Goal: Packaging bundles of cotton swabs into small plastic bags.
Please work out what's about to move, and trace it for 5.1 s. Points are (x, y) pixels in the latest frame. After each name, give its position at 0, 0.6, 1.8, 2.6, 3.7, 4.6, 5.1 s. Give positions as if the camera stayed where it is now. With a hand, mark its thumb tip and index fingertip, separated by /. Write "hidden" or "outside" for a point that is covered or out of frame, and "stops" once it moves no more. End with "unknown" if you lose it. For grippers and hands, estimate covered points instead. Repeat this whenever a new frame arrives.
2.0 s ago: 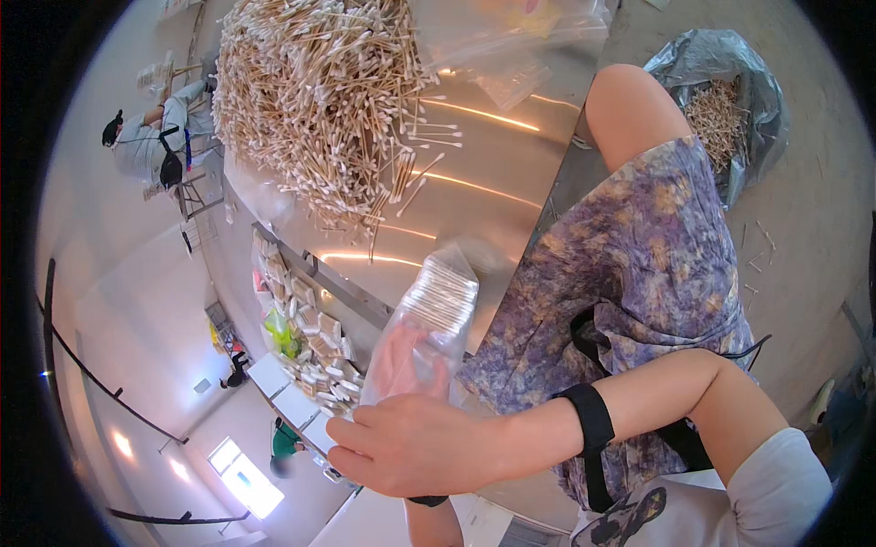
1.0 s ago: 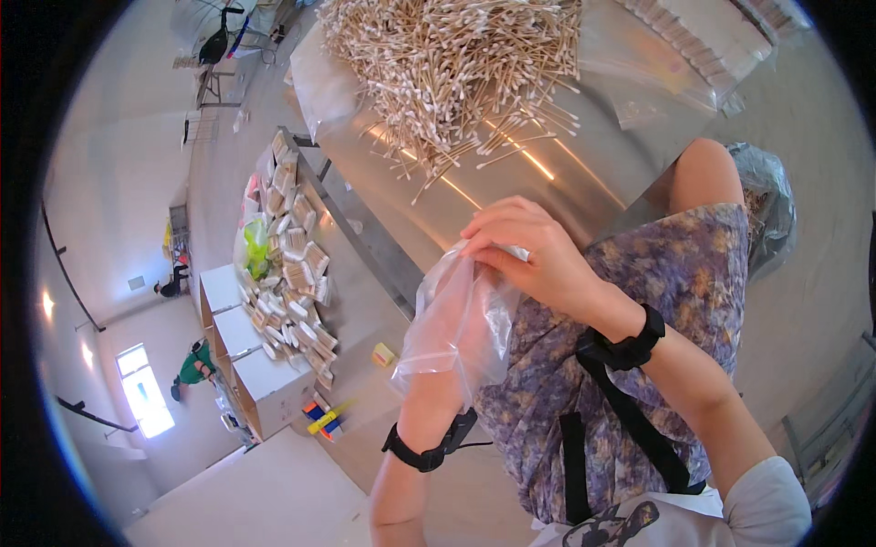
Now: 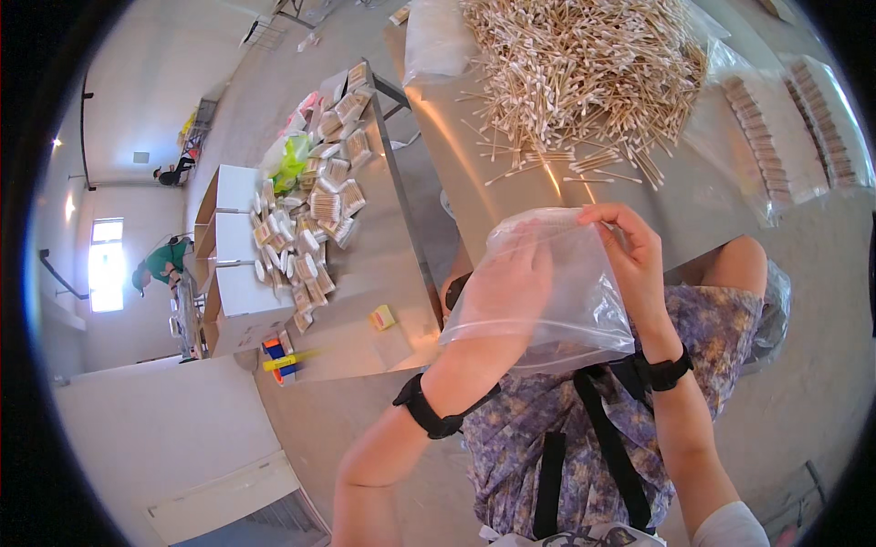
cotton swab packets with yellow label: hidden hidden (357, 330) (541, 405) (543, 395) (543, 392) (528, 390)
small cotton swab packet: hidden hidden (336, 295) (619, 401) (605, 389) (585, 389) (572, 409)
left hand: (527, 277)/(536, 243) (422, 319)/(436, 295) (350, 339)/(343, 305) (527, 415)/(534, 377) (517, 385)/(535, 363) (513, 387)/(542, 363) (513, 390)/(553, 356)
right hand: (596, 227)/(585, 220) (608, 227)/(598, 214) (607, 368)/(609, 343) (624, 413)/(639, 385) (618, 399)/(617, 383) (589, 410)/(600, 393) (574, 433)/(583, 389)

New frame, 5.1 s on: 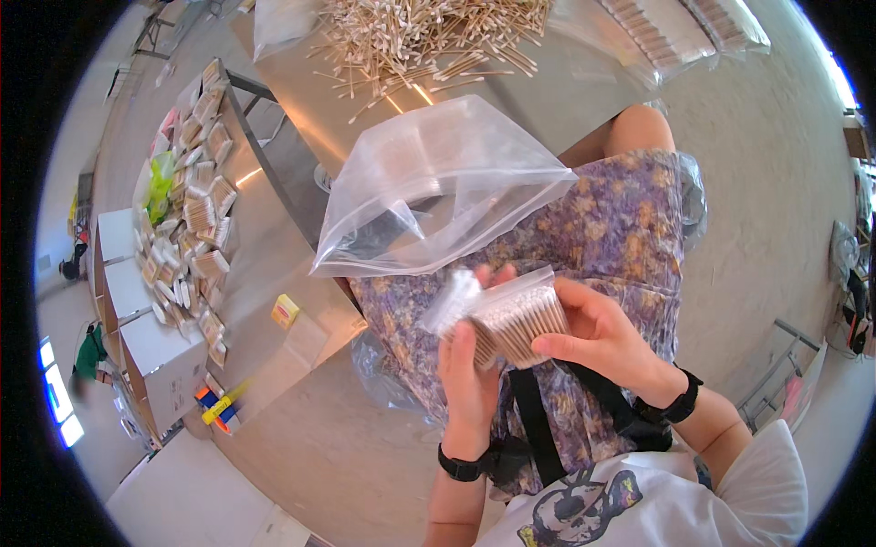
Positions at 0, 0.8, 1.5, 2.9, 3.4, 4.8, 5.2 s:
large clear zip bag: (435, 187) (441, 170) (413, 189) (470, 166) (497, 158) (500, 151) (503, 150)
cotton swab packets with yellow label: (463, 317) (487, 265) (499, 154) (438, 198) (458, 182) (422, 200) (429, 197)
small cotton swab packet: (523, 319) (535, 364) (516, 146) (451, 189) (474, 172) (433, 191) (441, 188)
left hand: (446, 320)/(477, 272) (350, 219)/(342, 222) (435, 200)/(399, 190) (520, 250)/(482, 257) (579, 248)/(537, 233) (572, 273)/(563, 252) (581, 277)/(575, 256)
right hand: (537, 344)/(524, 293) (539, 378)/(546, 249) (502, 187)/(488, 127) (447, 183)/(440, 159) (481, 171)/(475, 139) (467, 196)/(456, 140) (455, 188)/(449, 139)

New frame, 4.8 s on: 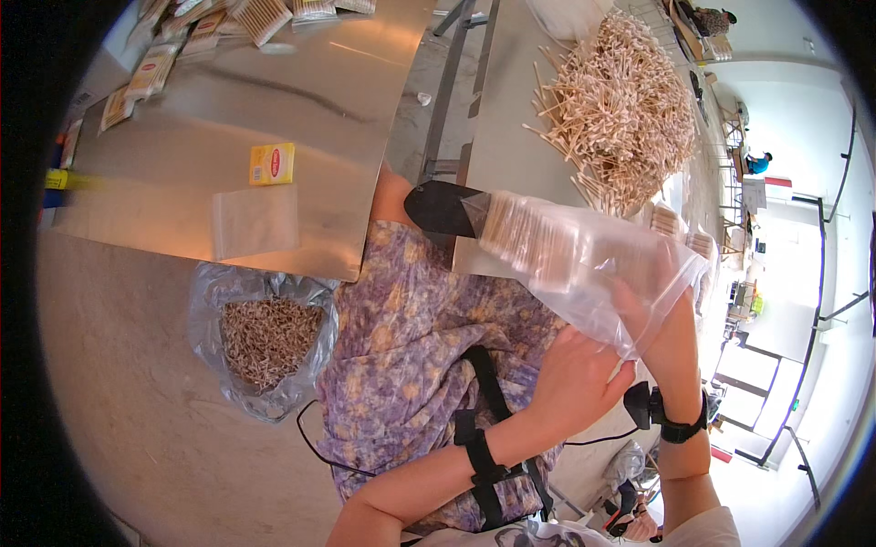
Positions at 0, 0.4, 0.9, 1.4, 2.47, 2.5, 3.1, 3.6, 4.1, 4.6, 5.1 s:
large clear zip bag: (595, 264) (593, 264) (581, 262) (585, 259) (685, 268) (676, 262) (627, 264) (621, 261) (604, 257) (605, 258) (620, 252)
left hand: (629, 366)/(622, 352) (623, 371)/(619, 358) (541, 269)/(530, 222) (531, 258)/(523, 223) (595, 315)/(614, 280) (576, 300)/(593, 262) (567, 290)/(597, 237) (558, 260)/(586, 213) (556, 244)/(580, 189) (561, 239)/(577, 181) (583, 249)/(589, 186)
right hand: (613, 285)/(631, 254) (605, 272)/(608, 239) (607, 266)/(606, 235) (593, 266)/(615, 231) (644, 297)/(656, 277) (641, 292)/(655, 274) (675, 313)/(676, 301) (697, 308)/(691, 295) (677, 328)/(677, 314) (663, 310)/(669, 302) (631, 252)/(639, 242)

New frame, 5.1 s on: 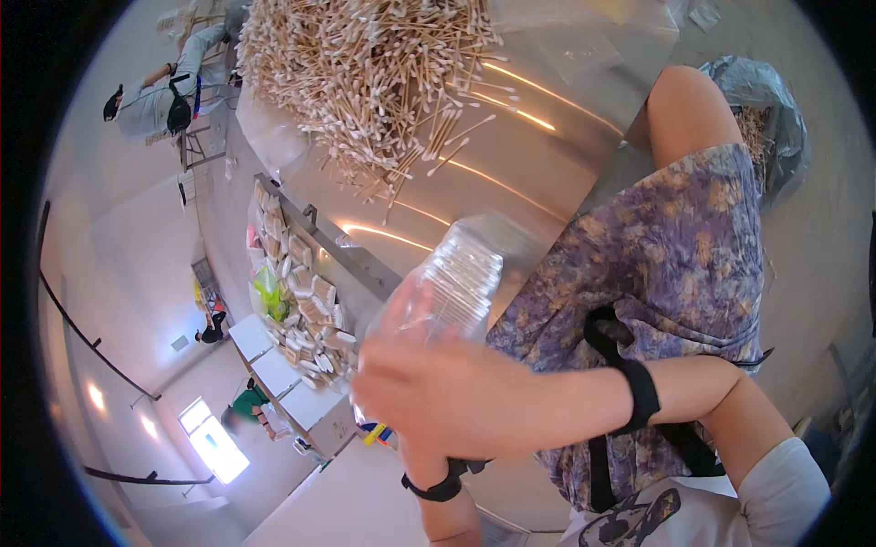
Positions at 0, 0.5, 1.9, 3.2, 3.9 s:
large clear zip bag: (438, 294) (411, 362) (428, 335) (428, 335) (422, 329)
small cotton swab packet: hidden hidden (342, 325) (454, 430) (384, 397)
small cotton swab packet: hidden hidden hidden (525, 475) (413, 422)
left hand: (416, 354)/(373, 326) (500, 382)/(403, 364) (346, 312)/(350, 326) (424, 447)/(446, 389) (400, 370)/(389, 364)
right hand: (396, 359)/(389, 343) (486, 359)/(389, 280) (627, 303)/(604, 244) (531, 488)/(508, 462) (433, 435)/(405, 418)

